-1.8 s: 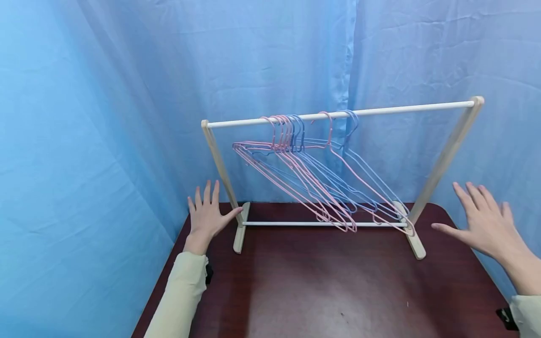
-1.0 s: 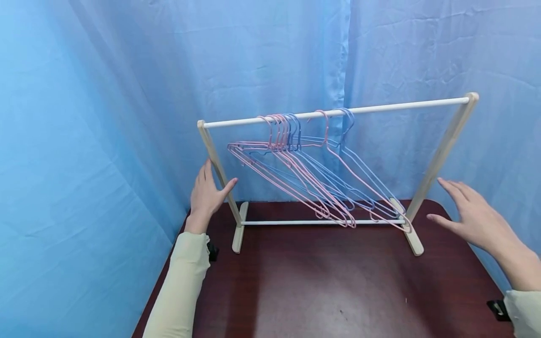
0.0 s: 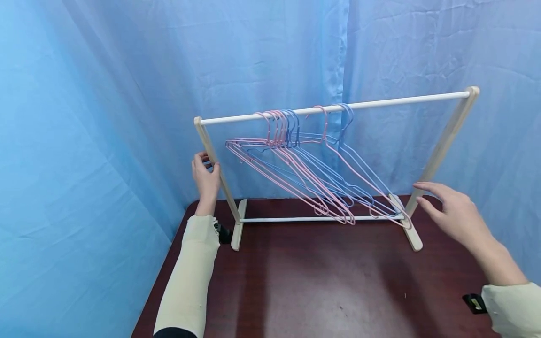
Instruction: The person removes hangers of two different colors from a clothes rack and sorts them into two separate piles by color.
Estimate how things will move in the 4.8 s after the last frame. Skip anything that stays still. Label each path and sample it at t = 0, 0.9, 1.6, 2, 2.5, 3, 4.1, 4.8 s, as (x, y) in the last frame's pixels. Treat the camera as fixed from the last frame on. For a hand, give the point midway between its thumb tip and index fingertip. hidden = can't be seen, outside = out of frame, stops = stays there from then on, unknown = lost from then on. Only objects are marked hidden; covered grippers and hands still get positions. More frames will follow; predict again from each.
blue wire hanger: (347, 161) (347, 161) (348, 161) (358, 148) (377, 146) (385, 150) (375, 164) (368, 179)
right hand: (418, 192) (398, 198) (406, 198) (417, 191) (439, 193) (449, 195) (441, 208) (432, 217)

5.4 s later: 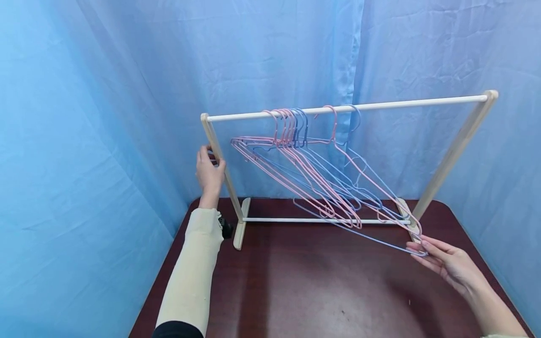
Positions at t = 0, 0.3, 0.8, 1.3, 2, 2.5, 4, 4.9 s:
blue wire hanger: (354, 203) (334, 225) (313, 243) (290, 256) (276, 262) stops
right hand: (423, 239) (405, 247) (382, 253) (356, 258) (334, 260) (331, 267) (372, 233) (417, 208)

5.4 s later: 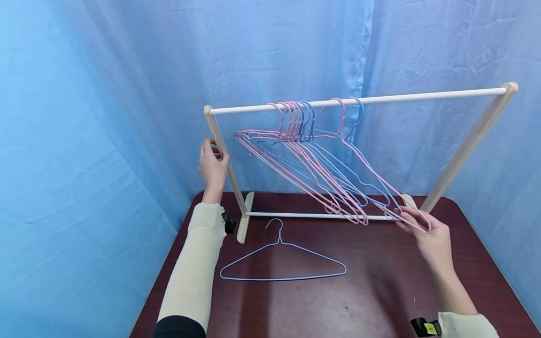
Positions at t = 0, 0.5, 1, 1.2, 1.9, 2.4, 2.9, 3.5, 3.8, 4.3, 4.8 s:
blue wire hanger: (354, 161) (357, 163) (377, 153) (388, 155) (371, 185) (360, 197) (338, 214) (313, 236) (298, 247) (282, 259) (281, 259)
right hand: (403, 211) (410, 210) (433, 210) (443, 214) (442, 231) (429, 236) (413, 242) (386, 245) (370, 249) (347, 257) (346, 261)

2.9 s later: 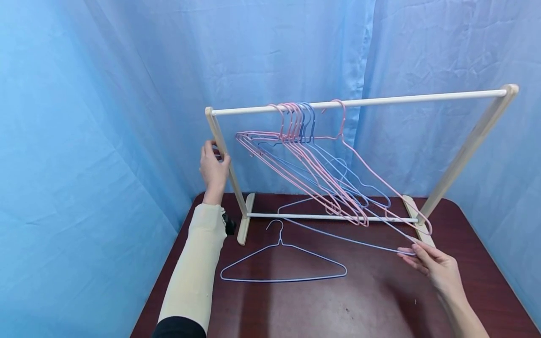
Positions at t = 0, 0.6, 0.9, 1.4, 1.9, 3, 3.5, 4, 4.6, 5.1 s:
blue wire hanger: (338, 215) (314, 237) (299, 248) (283, 260) stops
right hand: (414, 243) (386, 246) (371, 250) (347, 258) (347, 262) (347, 263) (363, 253) (391, 236) (422, 231) (432, 222)

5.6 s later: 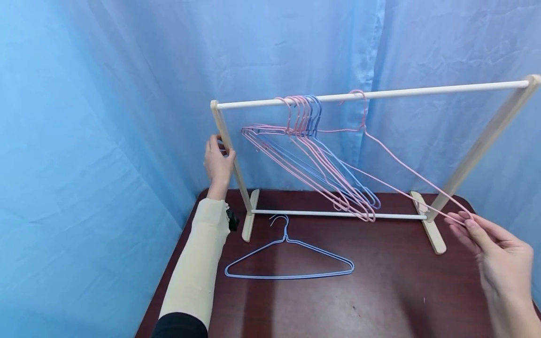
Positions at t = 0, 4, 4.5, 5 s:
pink wire hanger: (372, 157) hidden hidden (398, 273)

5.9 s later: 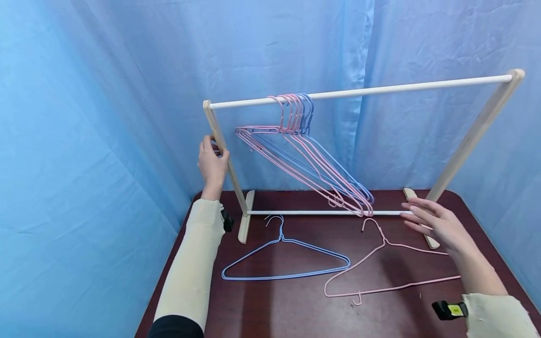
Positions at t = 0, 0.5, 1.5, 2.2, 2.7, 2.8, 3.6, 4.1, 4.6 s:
blue notched wire hanger: (314, 156) (314, 156) (331, 147) (352, 158) (345, 178) (342, 183) (330, 203) (320, 216) (306, 232)
right hand: (412, 204) (374, 197) (407, 189) (433, 205) (426, 215) (424, 217) (410, 226) (399, 231) (384, 239)

